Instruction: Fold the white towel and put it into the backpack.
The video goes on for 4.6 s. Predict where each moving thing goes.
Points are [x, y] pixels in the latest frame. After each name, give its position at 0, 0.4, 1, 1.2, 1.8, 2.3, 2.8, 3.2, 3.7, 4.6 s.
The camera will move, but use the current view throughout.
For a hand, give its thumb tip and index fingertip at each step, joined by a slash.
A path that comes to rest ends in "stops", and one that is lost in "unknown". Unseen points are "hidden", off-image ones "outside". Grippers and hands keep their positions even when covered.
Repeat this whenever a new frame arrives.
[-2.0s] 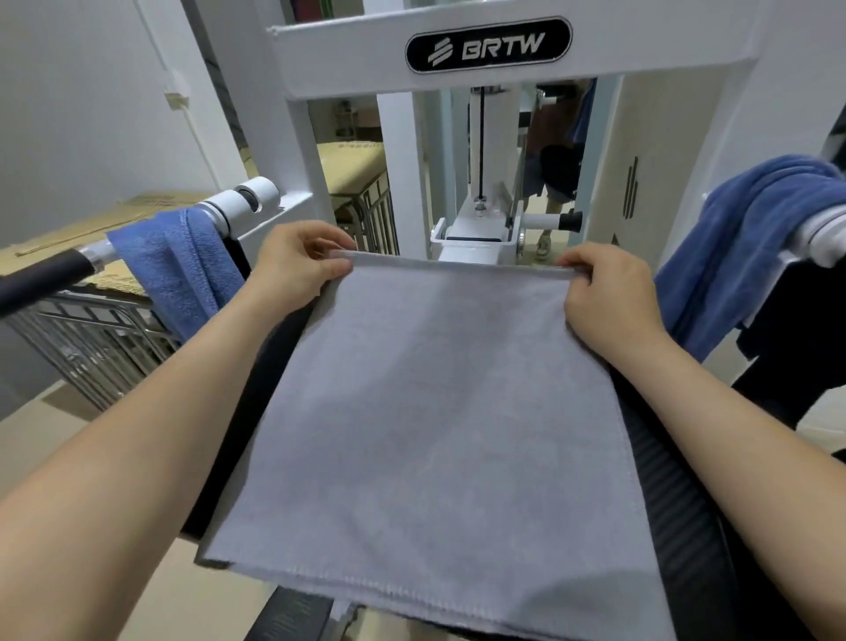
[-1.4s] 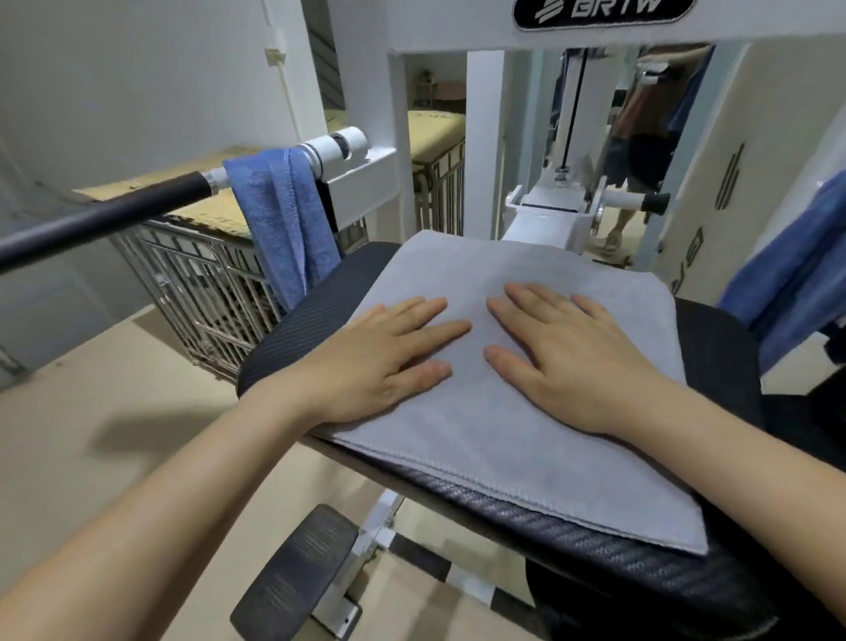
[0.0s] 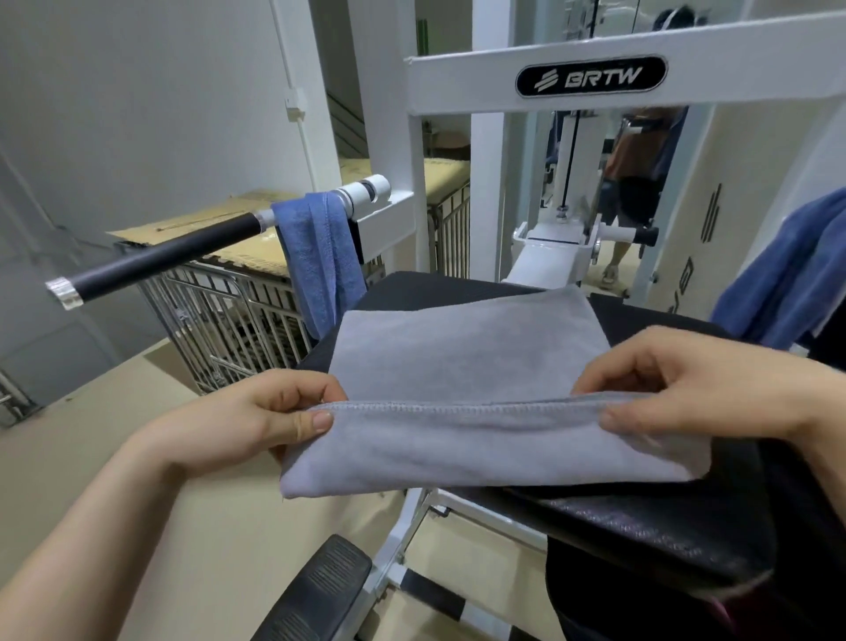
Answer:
white-grey towel: [476, 397] [474, 359] [478, 359] [479, 357] [450, 353] [457, 340] [447, 386] [387, 495] [407, 426] [422, 437]
left hand: [341, 423]/[342, 436] [368, 300]/[369, 310] [371, 306]/[367, 304] [372, 319]/[362, 322] [407, 456]/[412, 406] [394, 436]/[424, 404] [387, 464]/[410, 465] [335, 549]/[325, 564] [358, 362]/[363, 377] [396, 385]/[388, 352]
right hand: [594, 424]/[567, 429] [546, 285]/[540, 292] [527, 291]/[543, 289] [560, 311]/[566, 295] [390, 376]/[378, 345] [503, 449]/[474, 415] [486, 535]/[480, 474] [511, 553]/[491, 541] [446, 350]/[455, 357] [436, 373]/[423, 334]

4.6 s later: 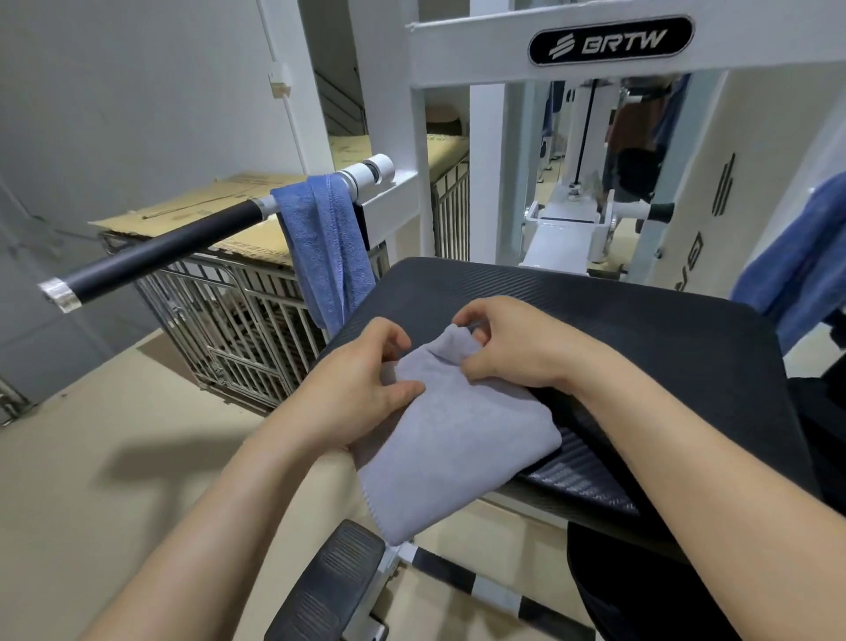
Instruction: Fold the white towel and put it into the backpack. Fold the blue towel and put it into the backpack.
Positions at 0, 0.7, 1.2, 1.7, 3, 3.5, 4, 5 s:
white-grey towel: [452, 434] [357, 597] outside outside outside outside outside hidden
black backpack: [687, 588] [687, 588] [687, 588] [687, 588] outside outside outside outside
left hand: [423, 381]/[411, 346] [322, 466]/[347, 471] outside outside/[628, 602] outside outside outside outside
right hand: [464, 367]/[446, 326] [459, 618]/[490, 631] outside outside outside outside outside outside

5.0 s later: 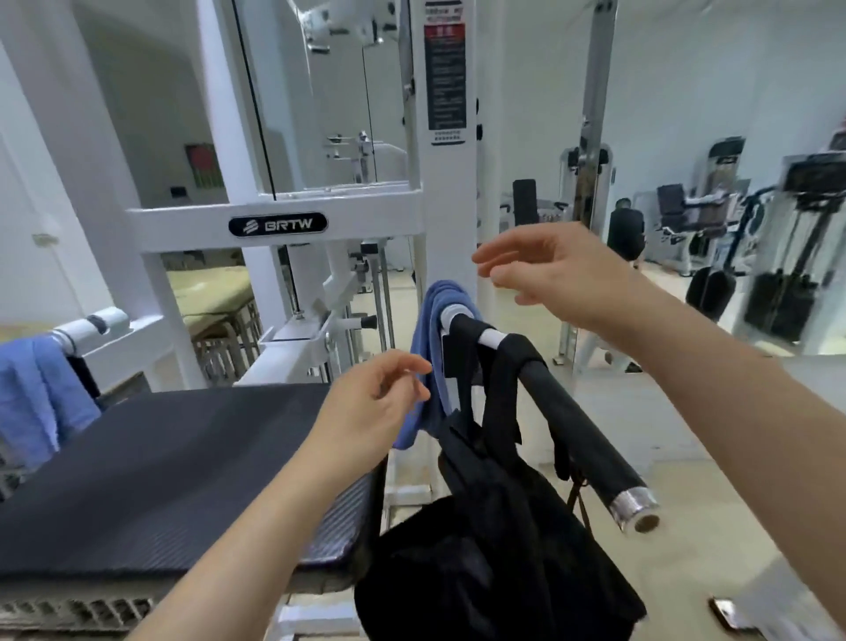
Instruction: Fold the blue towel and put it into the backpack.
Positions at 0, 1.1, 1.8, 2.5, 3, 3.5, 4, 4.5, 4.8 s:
blue yoga fitness towel: [428, 350] [518, 322] outside outside hidden outside outside [170, 525] [208, 495]
left hand: [406, 373]/[435, 374] [629, 321]/[611, 271] outside unknown
right hand: [489, 274]/[465, 261] [583, 269]/[589, 259] outside outside unknown

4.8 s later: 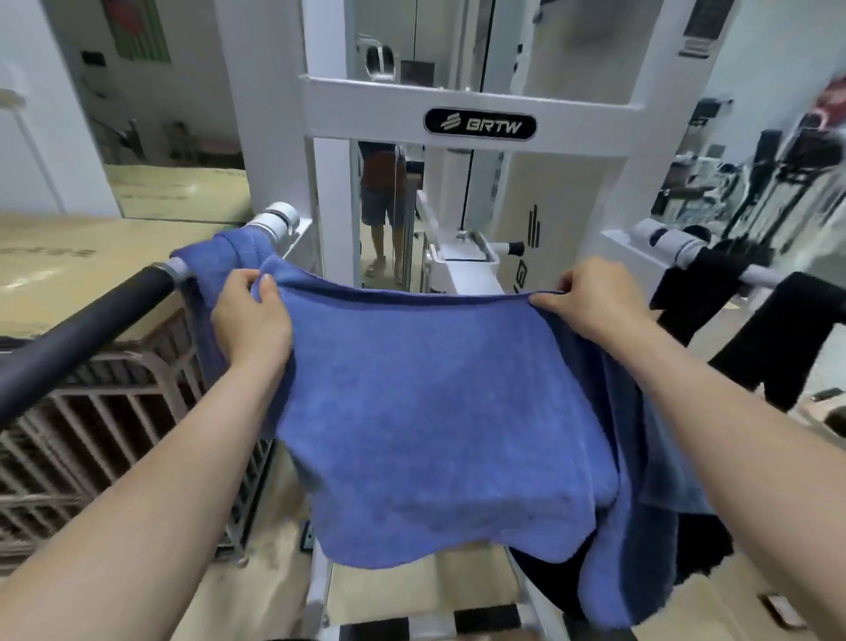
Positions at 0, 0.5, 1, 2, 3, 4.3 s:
blue yoga fitness towel: [456, 416] [484, 417] [502, 423] [529, 403] [571, 390] [604, 398]
left hand: [260, 274]/[261, 278] [382, 308]/[389, 306] [568, 350]/[584, 329] [760, 439]/[721, 397] [610, 350]/[656, 303] [622, 363]/[625, 342]
right hand: [529, 296]/[562, 311] [502, 296]/[537, 305] [600, 346]/[590, 342] [630, 324]/[614, 324] [593, 249]/[587, 258] [561, 293]/[551, 290]

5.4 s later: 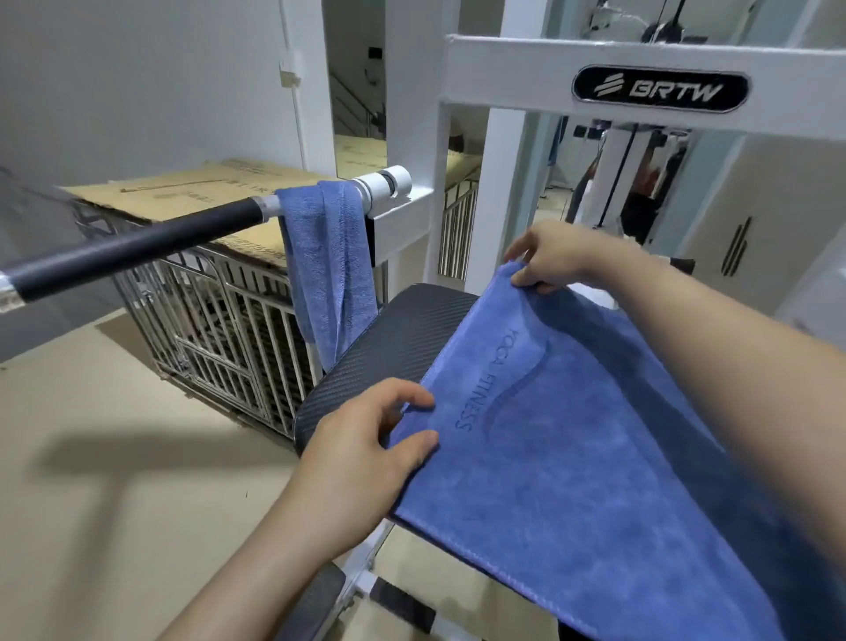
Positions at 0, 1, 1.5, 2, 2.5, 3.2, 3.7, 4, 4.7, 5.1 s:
blue yoga fitness towel: [582, 463] [576, 474] [521, 414] [507, 97] [560, 333] [476, 431] [478, 429] [458, 456] [496, 451] [505, 439]
left hand: [439, 432]/[440, 410] [423, 419]/[402, 419] [332, 357]/[342, 370] [315, 64]/[366, 40] [380, 338]/[404, 335] [316, 473]/[335, 465] [334, 471]/[343, 467] [332, 539]/[292, 522] [439, 285]/[420, 294] [431, 277]/[434, 265]
right hand: [514, 280]/[504, 265] [481, 327]/[452, 328] [497, 264]/[496, 266] [707, 7]/outside [710, 415]/[702, 412] [606, 634]/[595, 601] [625, 611]/[601, 612] outside [656, 345]/[672, 353] [662, 325]/[675, 331]

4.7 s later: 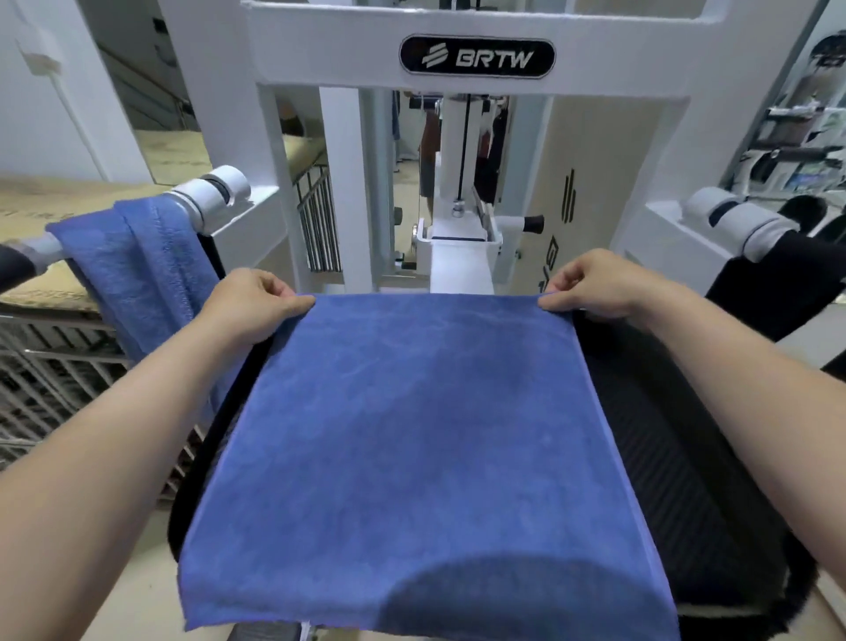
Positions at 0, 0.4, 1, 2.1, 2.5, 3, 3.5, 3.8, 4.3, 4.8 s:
blue yoga fitness towel: [423, 456] [428, 440] [431, 424] [404, 480] [416, 453] [440, 457] [361, 457] [373, 418] [368, 420] [346, 517]
left hand: [315, 298]/[297, 313] [304, 291]/[303, 277] [259, 277]/[262, 263] [228, 434]/[248, 403] [316, 405]/[294, 349] [303, 413]/[273, 344] [245, 585]/[229, 525] [293, 532]/[293, 424] [256, 518]/[296, 470] [254, 508]/[270, 517]
right hand: [537, 306]/[551, 311] [537, 286]/[549, 289] [617, 249]/[617, 288] [569, 434]/[559, 380] [477, 427]/[511, 359] [581, 407]/[575, 398] [268, 482]/[285, 427] [326, 611]/[349, 488] [388, 553]/[397, 556] [415, 476]/[396, 485]

